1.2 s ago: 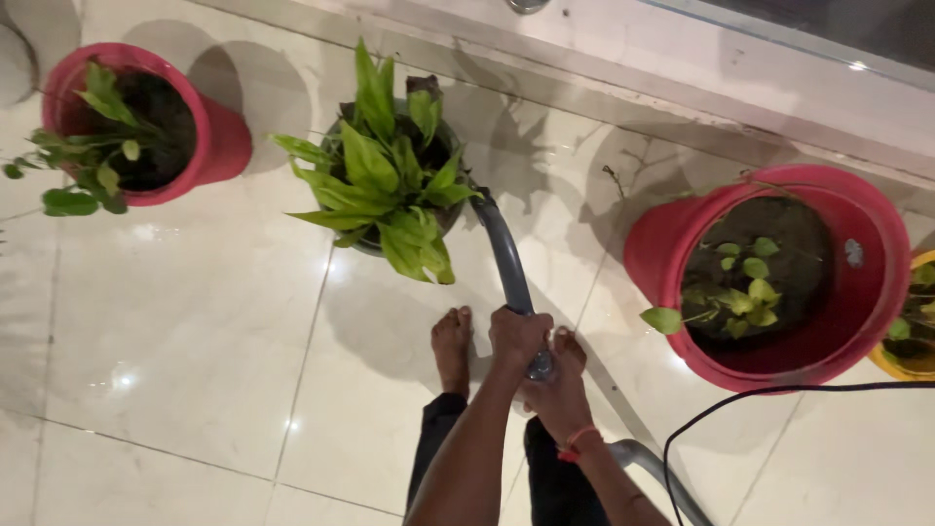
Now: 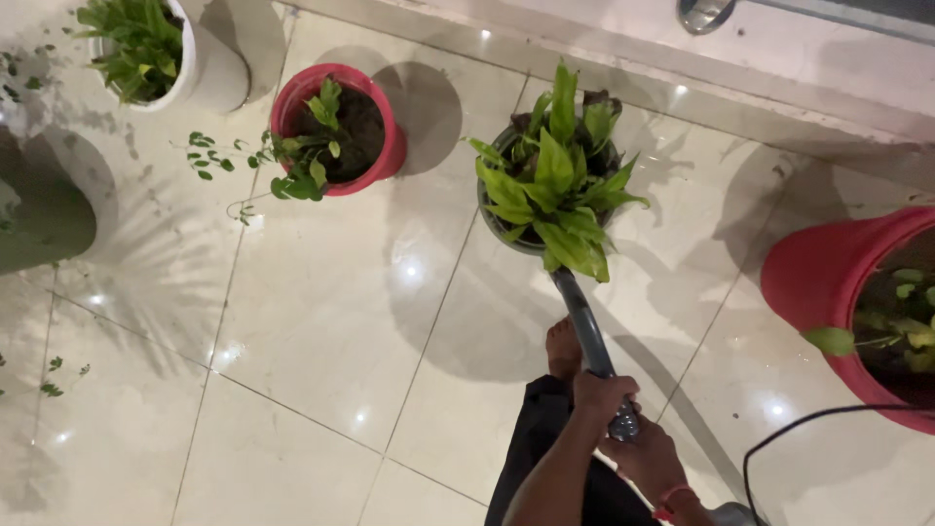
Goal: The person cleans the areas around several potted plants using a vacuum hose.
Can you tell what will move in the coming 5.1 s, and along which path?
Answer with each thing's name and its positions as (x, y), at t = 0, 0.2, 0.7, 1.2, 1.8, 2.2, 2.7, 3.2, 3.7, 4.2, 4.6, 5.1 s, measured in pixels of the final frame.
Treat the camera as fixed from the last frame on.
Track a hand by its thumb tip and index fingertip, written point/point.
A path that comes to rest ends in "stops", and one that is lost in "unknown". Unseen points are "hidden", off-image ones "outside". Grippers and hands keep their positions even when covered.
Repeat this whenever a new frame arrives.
gray vacuum hose with curved handle: (590, 339) (570, 349) (512, 358) (476, 303) (390, 170) (388, 130) (449, 202) (440, 230) (412, 219) (402, 265) (369, 278) (425, 306)
left hand: (634, 386)/(627, 389) (612, 388)/(606, 390) (552, 396)/(547, 399) (507, 348)/(502, 354) (418, 213)/(416, 218) (417, 173)/(417, 179) (474, 248)/(468, 258) (465, 271)/(456, 272) (442, 253)/(430, 254) (430, 304)/(419, 308) (405, 313)/(387, 298) (453, 343)/(445, 345)
right hand: (601, 438)/(612, 440) (581, 446)/(592, 442) (515, 453)/(529, 450) (458, 388)/(477, 393) (355, 246)/(369, 259) (364, 212)/(370, 219) (407, 270)/(421, 273) (411, 307)/(420, 312) (391, 295)/(403, 298) (379, 344)/(394, 346) (356, 357)/(382, 347) (394, 377)/(425, 370)

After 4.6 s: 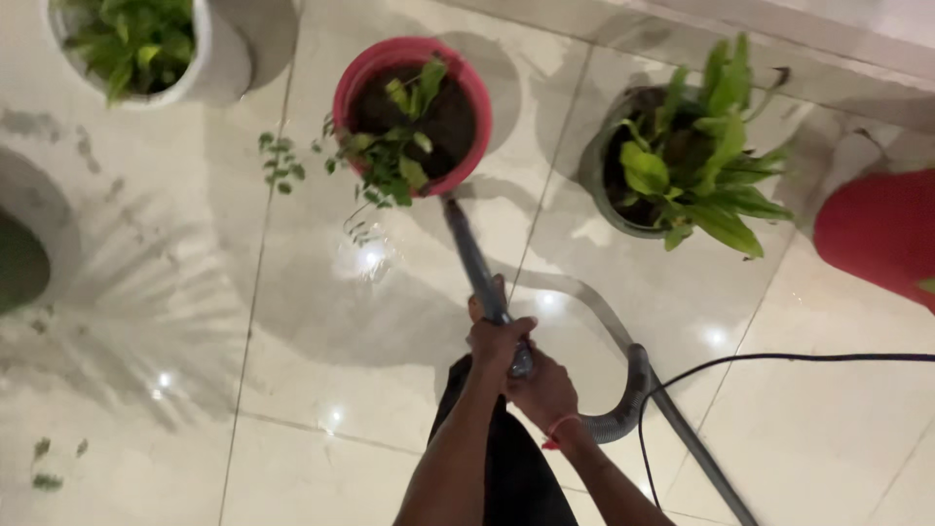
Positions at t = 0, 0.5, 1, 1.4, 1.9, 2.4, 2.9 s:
gray vacuum hose with curved handle: (485, 289) (547, 310) (562, 337) (502, 344) (409, 335) (300, 293) (248, 159)
left hand: (535, 322)/(507, 308) (584, 344)/(572, 347) (594, 380)/(579, 379) (538, 383)/(530, 386) (446, 378)/(440, 382) (340, 333)/(337, 337) (295, 207)/(292, 216)
right hand: (500, 380)/(514, 362) (541, 393)/(562, 378) (547, 421)/(569, 411) (497, 445)/(521, 420) (406, 446)/(420, 439) (283, 383)/(308, 388) (205, 257)/(222, 271)

